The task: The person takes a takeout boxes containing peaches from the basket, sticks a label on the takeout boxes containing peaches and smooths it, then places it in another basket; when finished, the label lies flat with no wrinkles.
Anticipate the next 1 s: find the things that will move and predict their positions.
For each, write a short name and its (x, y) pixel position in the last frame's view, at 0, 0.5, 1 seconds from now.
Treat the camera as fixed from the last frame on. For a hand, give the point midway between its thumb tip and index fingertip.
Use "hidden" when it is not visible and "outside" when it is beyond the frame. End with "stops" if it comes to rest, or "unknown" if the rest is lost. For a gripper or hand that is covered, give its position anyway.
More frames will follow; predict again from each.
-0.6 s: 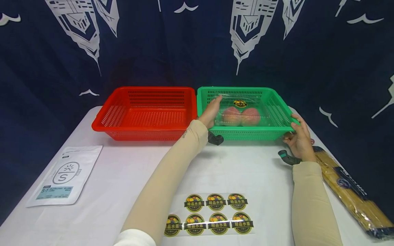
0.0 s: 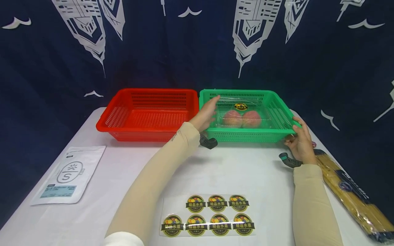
left hand: (222, 97) (207, 120) (152, 132)

